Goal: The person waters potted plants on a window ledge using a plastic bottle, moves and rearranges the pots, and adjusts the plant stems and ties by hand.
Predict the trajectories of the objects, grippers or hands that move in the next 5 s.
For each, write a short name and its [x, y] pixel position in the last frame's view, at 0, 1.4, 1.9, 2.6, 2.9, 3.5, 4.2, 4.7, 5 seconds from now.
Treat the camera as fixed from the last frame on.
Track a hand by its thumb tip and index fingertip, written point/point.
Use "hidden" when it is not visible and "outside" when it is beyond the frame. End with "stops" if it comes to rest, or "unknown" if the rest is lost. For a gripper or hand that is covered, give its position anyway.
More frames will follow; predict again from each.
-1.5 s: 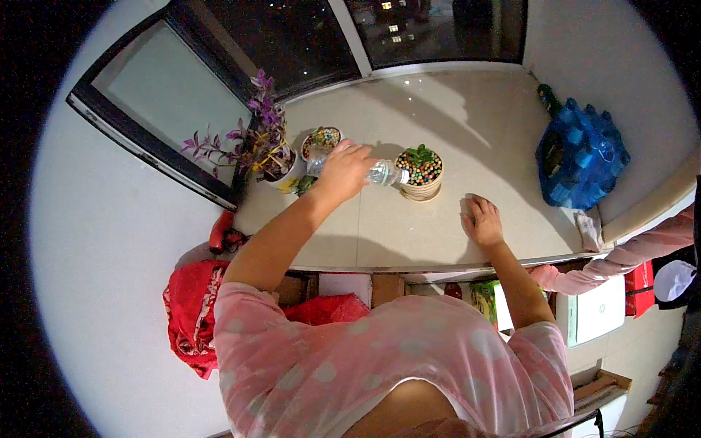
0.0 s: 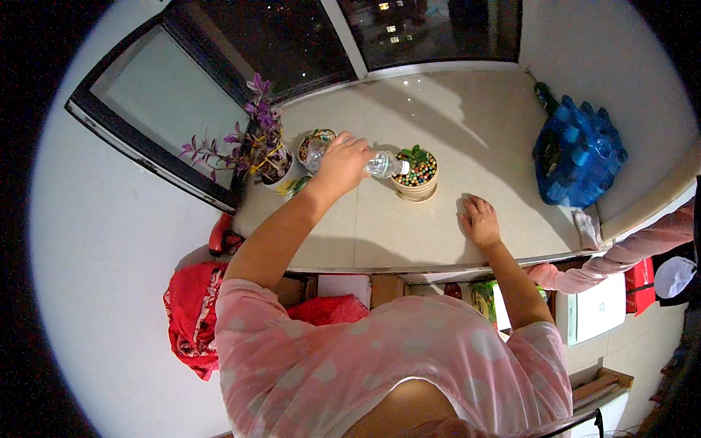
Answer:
clear plastic water bottle: [350, 161] [340, 163] [344, 142] [400, 107] [445, 96] [451, 104] [447, 97] [447, 99] [461, 106]
left hand: [367, 172]/[373, 156] [350, 177]/[357, 158] [353, 151]/[367, 138] [381, 120]/[392, 98] [392, 181]/[378, 156] [407, 183]/[388, 166] stops
right hand: [464, 217]/[467, 200] [465, 217]/[466, 199] [456, 180]/[456, 166] [401, 125]/[400, 115] [438, 103]/[438, 102] [444, 112]/[448, 109] [435, 103]/[441, 100] [438, 104]/[440, 105] [452, 112]/[455, 111]

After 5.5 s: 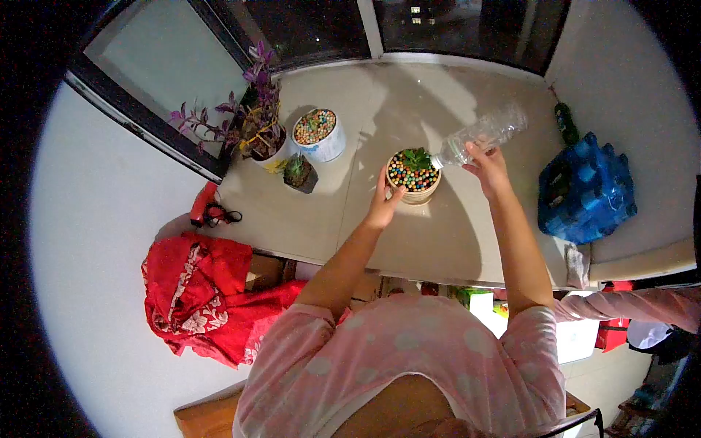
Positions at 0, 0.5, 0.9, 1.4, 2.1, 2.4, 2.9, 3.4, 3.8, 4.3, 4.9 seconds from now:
clear plastic water bottle: [482, 136] [490, 149] [489, 154] [476, 151] [478, 154] [490, 153] stops
left hand: [403, 187]/[384, 167] [405, 188]/[385, 166] [404, 187]/[385, 166] [405, 187]/[385, 165] [405, 187]/[386, 165] [405, 187]/[386, 164] [405, 188]/[386, 165] [404, 185]/[385, 162] [406, 161]/[399, 163] [400, 166]/[397, 164] [410, 169]/[404, 169]
right hand: [470, 144]/[476, 136] [475, 155]/[485, 147] [473, 160]/[484, 150] [459, 161]/[471, 148] [460, 163]/[472, 151] [473, 159]/[486, 149] [466, 159]/[482, 148] [464, 160]/[477, 150] [477, 166]/[487, 156] [474, 161]/[483, 153] [472, 163]/[482, 154]

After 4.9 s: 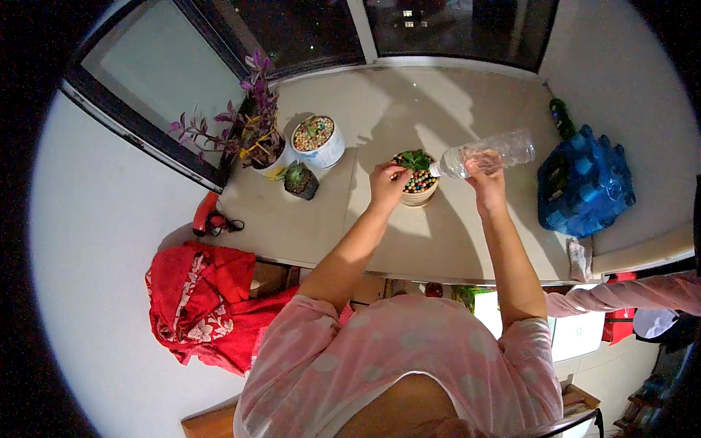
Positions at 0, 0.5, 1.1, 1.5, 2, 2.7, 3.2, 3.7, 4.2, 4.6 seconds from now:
clear plastic water bottle: [485, 154] [491, 152] [487, 153] [472, 154] [483, 158] [482, 155] [477, 167] [481, 178] [472, 197] [471, 203]
left hand: [409, 172]/[403, 172] [405, 177]/[401, 174] [398, 180]/[393, 177] [389, 181]/[384, 182] [389, 185]/[385, 184] [430, 181]/[423, 165] [451, 173]/[470, 177] [448, 169]/[468, 175] [456, 181]/[467, 186] [458, 194]/[468, 198]
right hand: [470, 162]/[479, 152] [475, 159]/[488, 149] [472, 160]/[485, 149] [456, 163]/[467, 151] [468, 166]/[482, 154] [464, 162]/[479, 150] [461, 179]/[471, 165] [493, 193]/[542, 157] [469, 210]/[485, 182] [455, 205]/[483, 191]

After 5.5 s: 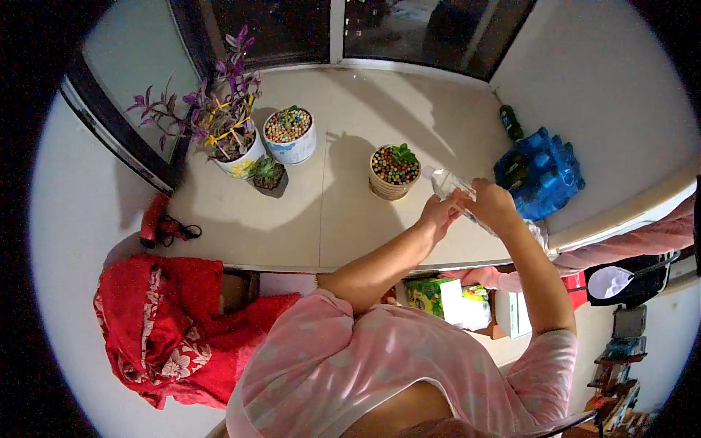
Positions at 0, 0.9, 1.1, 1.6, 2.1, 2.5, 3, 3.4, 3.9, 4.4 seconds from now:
clear plastic water bottle: [463, 200] [455, 202] [468, 194] [493, 185] [491, 186] [489, 172] stops
beige ribbed pot with plant and colored beads: [393, 172] [393, 172] [393, 172] [393, 172] [393, 172] [393, 172] [396, 161] [398, 108] [395, 88] [392, 80]
left hand: [457, 191]/[460, 192] [453, 197]/[445, 190] [445, 204]/[433, 194] [408, 199]/[400, 188] [378, 196]/[369, 188] [371, 173]/[361, 176] [375, 159]/[376, 160] [380, 103]/[378, 112] [383, 83]/[383, 90] [382, 76]/[383, 81]
right hand: [460, 198]/[478, 189] [452, 210]/[463, 195] [462, 203]/[471, 193] [481, 187]/[498, 184] [488, 196]/[501, 194] [442, 179]/[431, 183] [424, 152]/[408, 158] [425, 101]/[410, 107] [416, 83]/[403, 89] [411, 77]/[400, 81]

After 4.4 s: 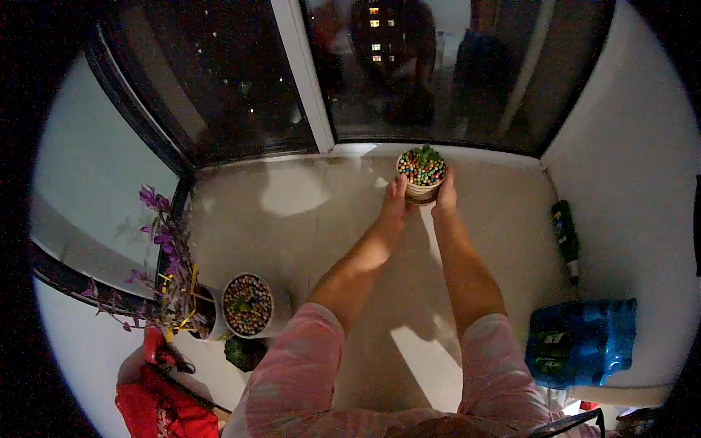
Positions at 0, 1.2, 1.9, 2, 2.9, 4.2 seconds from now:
clear plastic water bottle: [509, 389] [509, 389] [509, 389] [509, 389] [509, 383] [474, 390]
beige ribbed pot with plant and colored beads: [421, 175] [428, 142] stops
small black pot with succulent: [244, 353] [229, 339] [237, 324] [249, 325] [397, 336] [401, 350]
left hand: [401, 177]/[406, 178] [235, 360]/[239, 351] [253, 345]/[221, 328] [263, 344]/[231, 328] [406, 358]/[378, 331] [396, 389]/[372, 368]
right hand: [453, 167]/[437, 167] [330, 328]/[316, 312] [380, 380]/[362, 366] [401, 385]/[382, 370] [495, 389]/[525, 370] [467, 391]/[475, 373]

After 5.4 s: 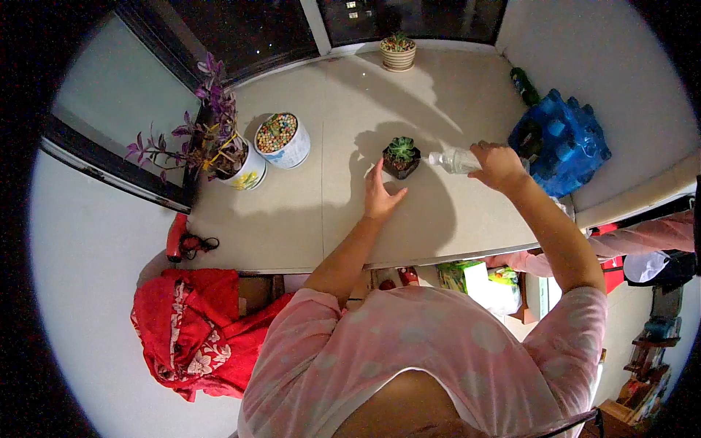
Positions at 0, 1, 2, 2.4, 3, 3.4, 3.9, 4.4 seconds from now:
clear plastic water bottle: [479, 163] [475, 170] [478, 165] [486, 169] [491, 168] [491, 168] [489, 168] [500, 155]
small black pot with succulent: [401, 158] [401, 158] [402, 159] [401, 157] [411, 155] [413, 155] [413, 156] [431, 165]
left hand: [405, 189]/[381, 159] [405, 191]/[381, 159] [413, 179]/[383, 150] [404, 172]/[387, 138] [407, 158]/[408, 145] [409, 161]/[407, 145] [423, 167]/[410, 123] [432, 184]/[446, 148]
right hand: [472, 174]/[476, 153] [468, 183]/[471, 158] [468, 175]/[478, 149] [475, 179]/[488, 162] [477, 180]/[490, 159] [476, 180]/[489, 159] [475, 179]/[487, 160] [481, 164]/[500, 149]

